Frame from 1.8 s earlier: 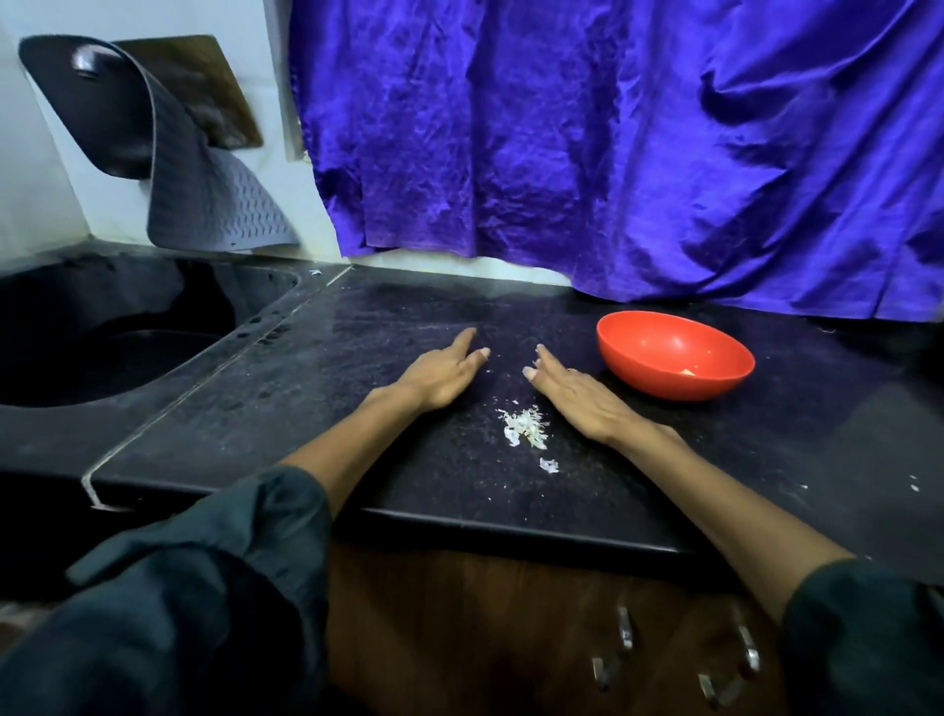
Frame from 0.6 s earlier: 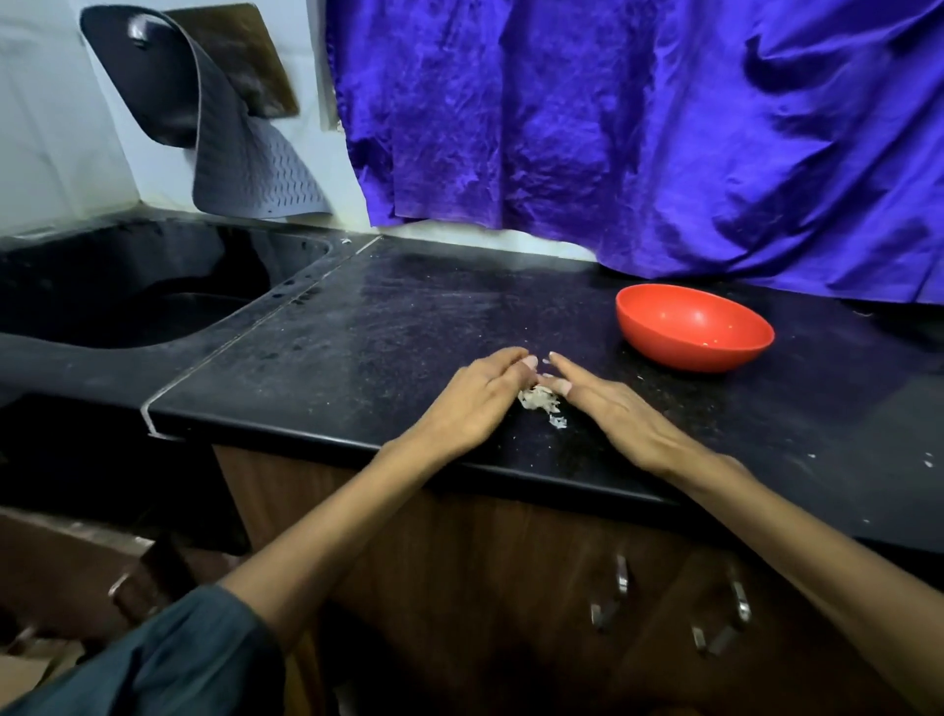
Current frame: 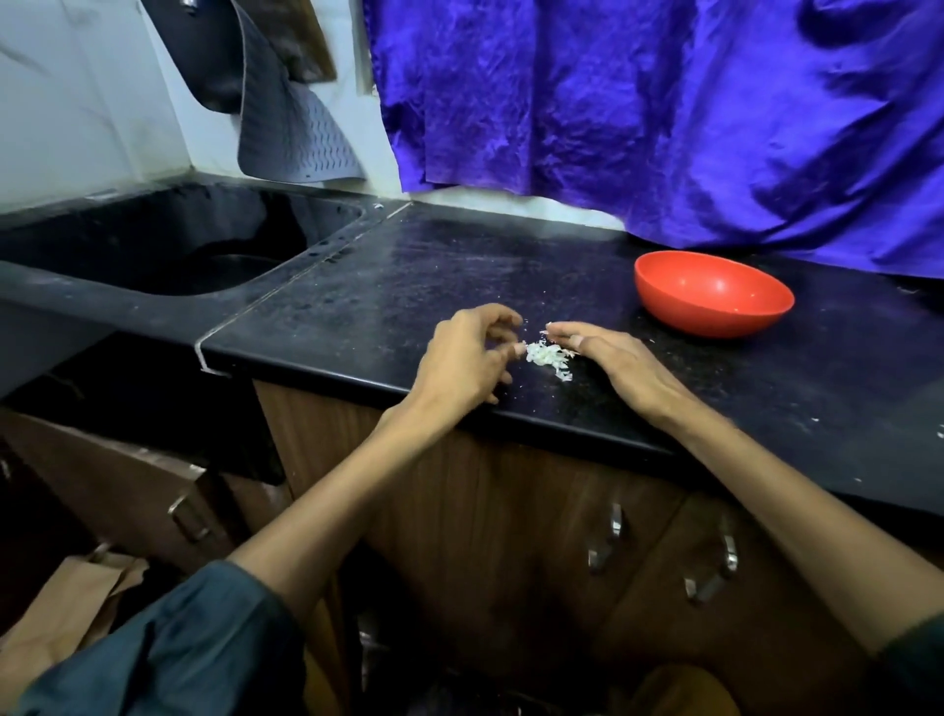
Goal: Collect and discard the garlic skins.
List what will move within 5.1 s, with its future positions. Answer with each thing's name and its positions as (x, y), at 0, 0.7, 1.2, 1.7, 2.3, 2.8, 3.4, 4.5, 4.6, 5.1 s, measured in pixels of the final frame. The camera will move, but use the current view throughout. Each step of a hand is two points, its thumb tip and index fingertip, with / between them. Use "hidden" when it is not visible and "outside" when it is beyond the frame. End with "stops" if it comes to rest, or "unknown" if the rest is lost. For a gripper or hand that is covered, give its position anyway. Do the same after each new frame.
pile of white garlic skins: (549, 357) (549, 357) (546, 356) (541, 392) (525, 455) (526, 466) stops
left hand: (521, 340)/(522, 333) (527, 465)/(578, 483) (534, 456)/(589, 474) (533, 456)/(586, 475) (531, 458)/(586, 476) (531, 463)/(586, 478) (531, 460)/(581, 471) (529, 461)/(587, 474) (529, 463)/(587, 477) (527, 453)/(578, 462)
right hand: (568, 345)/(541, 331) (565, 344)/(547, 322) (535, 328)/(505, 329) (545, 363)/(530, 332) (565, 386)/(535, 336) (570, 349)/(567, 318) (532, 442)/(519, 373) (553, 330)/(528, 305) (561, 320)/(553, 301) (514, 407)/(517, 357)

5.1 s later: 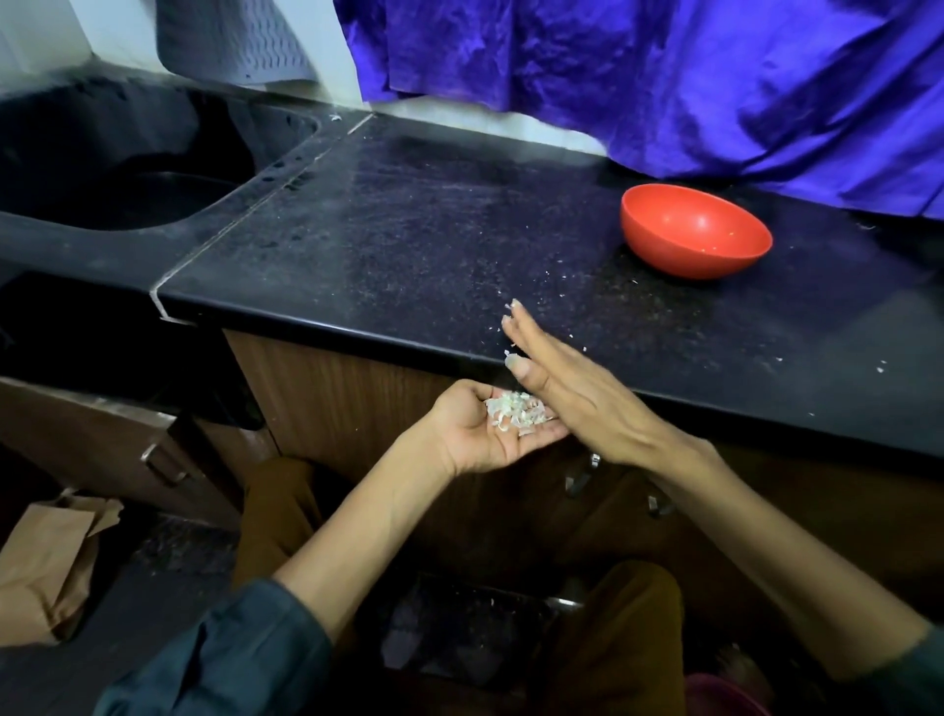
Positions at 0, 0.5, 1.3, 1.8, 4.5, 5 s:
pile of white garlic skins: (518, 410) (514, 410) (512, 411) (506, 412) hidden (486, 409)
right hand: (510, 360)/(508, 305) (534, 304)/(510, 288) (561, 324)/(560, 293) (512, 402)/(524, 317) unknown

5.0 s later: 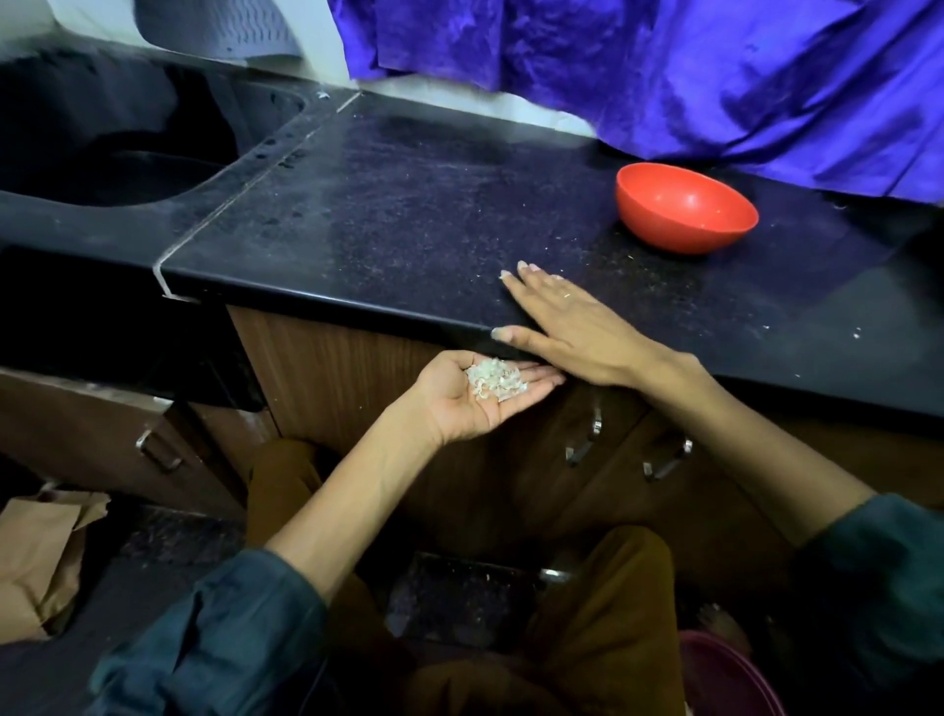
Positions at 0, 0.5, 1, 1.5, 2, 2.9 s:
pile of white garlic skins: (496, 379) (526, 405) (704, 559) outside (717, 711) hidden
left hand: (502, 367)/(549, 377) (530, 381)/(564, 391) (730, 548)/(755, 571) outside (732, 644)/(733, 704) (741, 684)/(732, 687)
right hand: (499, 335)/(506, 269) (553, 402)/(534, 372) (787, 569)/(792, 558) outside outside/(745, 696) outside

